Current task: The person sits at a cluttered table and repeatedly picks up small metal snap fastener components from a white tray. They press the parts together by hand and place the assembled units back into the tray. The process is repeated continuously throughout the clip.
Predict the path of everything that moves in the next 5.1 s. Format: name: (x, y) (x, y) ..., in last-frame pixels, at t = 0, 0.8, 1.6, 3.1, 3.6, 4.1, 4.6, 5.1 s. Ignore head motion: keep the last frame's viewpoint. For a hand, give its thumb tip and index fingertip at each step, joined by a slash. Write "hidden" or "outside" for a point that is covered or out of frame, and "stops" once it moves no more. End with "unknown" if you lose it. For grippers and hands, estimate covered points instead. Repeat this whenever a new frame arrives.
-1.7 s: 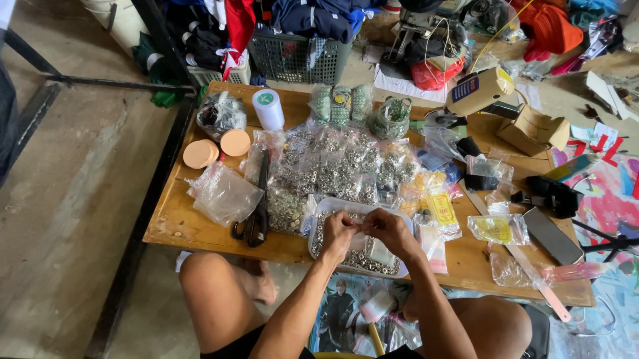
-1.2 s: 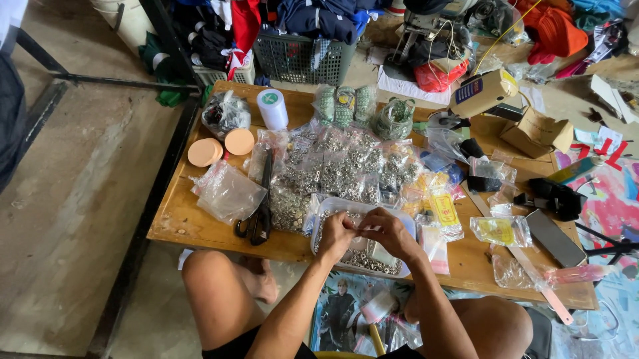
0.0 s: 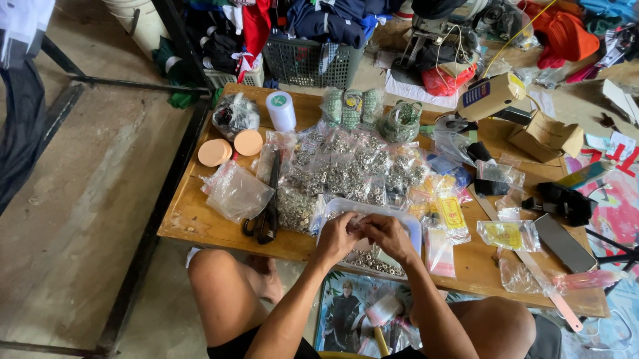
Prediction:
clear plastic zip bag: (379, 253) (379, 253) (379, 253) (379, 253) (379, 253) (379, 253) (370, 253) (365, 252)
left hand: (367, 232)/(362, 220) (358, 227)/(344, 219) stops
right hand: (361, 226)/(357, 227) (358, 243)/(351, 241) (388, 237)/(387, 231) (386, 252)/(386, 241) (375, 254)/(368, 233) (355, 252)/(361, 222) (355, 254)/(361, 226) (355, 252)/(363, 241)

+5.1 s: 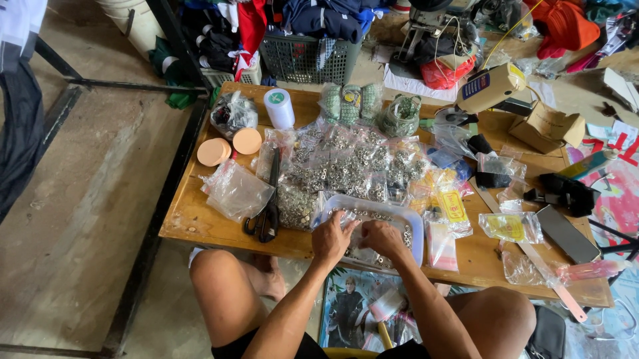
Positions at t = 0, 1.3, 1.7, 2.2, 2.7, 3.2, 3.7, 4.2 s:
clear plastic zip bag: (365, 249) (412, 194) (422, 196) (424, 203) stops
clear plastic zip bag: hidden (390, 231) (390, 231) (390, 231) (387, 226) (413, 195) stops
right hand: (356, 248)/(364, 238) (424, 191)/(421, 195) (434, 199)/(435, 202) (435, 201)/(445, 193) (366, 228)/(373, 222) (418, 193)/(417, 197) (410, 209)/(411, 210) (382, 243)/(386, 243)

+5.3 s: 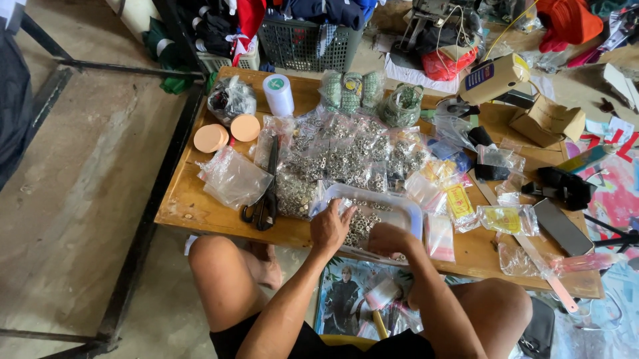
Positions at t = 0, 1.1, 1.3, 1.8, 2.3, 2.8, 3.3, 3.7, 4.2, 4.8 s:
left hand: (355, 207)/(341, 206) (357, 209)/(342, 207) (356, 209)/(341, 206) (355, 208)/(341, 205) (353, 206)/(341, 205) (354, 207)/(341, 205) (353, 208)/(340, 205) (350, 206)/(339, 203) (347, 204)/(337, 203) (344, 198)/(340, 197)
right hand: (372, 249)/(373, 254) (360, 226)/(350, 222) (365, 239)/(364, 242) (360, 222)/(356, 218) (356, 231)/(347, 216) (360, 218)/(356, 208) (360, 230)/(362, 229) (363, 210)/(355, 203) (353, 226)/(344, 225) (353, 239)/(345, 239)

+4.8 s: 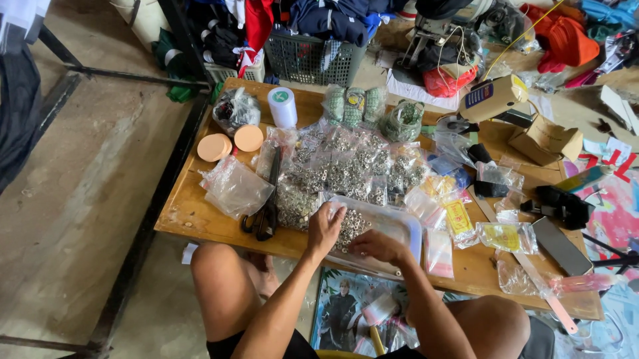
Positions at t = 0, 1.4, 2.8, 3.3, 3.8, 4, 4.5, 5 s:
small clear zip bag: (336, 209) (359, 229) (355, 227) (357, 229) (348, 223) (348, 224) (355, 226) (348, 224)
left hand: (344, 207)/(340, 207) (368, 236)/(363, 219) (368, 235)/(359, 221) (363, 239)/(360, 221) (359, 228)/(349, 215) (358, 229)/(349, 215) (359, 235)/(355, 218) (357, 231)/(349, 217)
right hand: (352, 248)/(344, 248) (370, 221)/(362, 216) (378, 223)/(376, 218) (368, 217)/(361, 211) (346, 243)/(351, 225) (354, 244)/(358, 235) (362, 217)/(361, 210) (355, 239)/(366, 231)

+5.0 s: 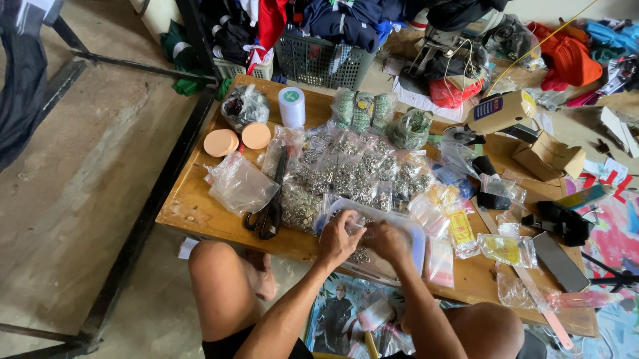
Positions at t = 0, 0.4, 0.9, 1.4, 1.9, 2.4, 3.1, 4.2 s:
right hand: (359, 240)/(370, 232) (354, 243)/(359, 242) (368, 222)/(366, 215) (371, 220)/(372, 215) (348, 251)/(355, 248) (369, 220)/(366, 215) (367, 229)/(368, 220) (360, 227)/(363, 224)

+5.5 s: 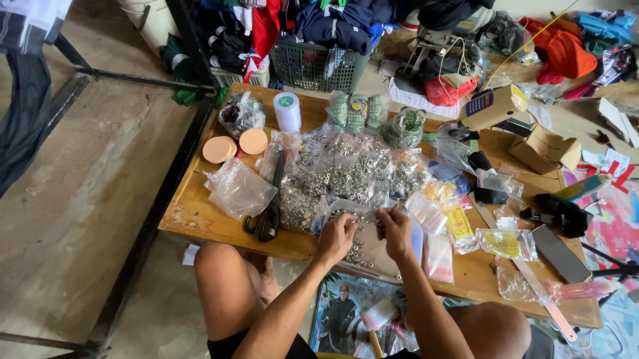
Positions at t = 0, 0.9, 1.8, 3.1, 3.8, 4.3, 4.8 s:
clear plastic zip bag: (418, 206) (419, 209) (384, 223) (366, 230) (363, 233) stops
left hand: (357, 228)/(355, 224) (356, 230)/(354, 231) (389, 235)/(376, 201) (363, 229)/(364, 231) (373, 234)/(358, 237) (373, 237)/(361, 237) (369, 239)/(359, 239)
right hand: (380, 211)/(379, 217) (427, 214)/(431, 212) (401, 228)/(399, 220) (369, 237)/(370, 222) (365, 236)/(367, 227) (366, 233)/(361, 229) (367, 234)/(367, 232)

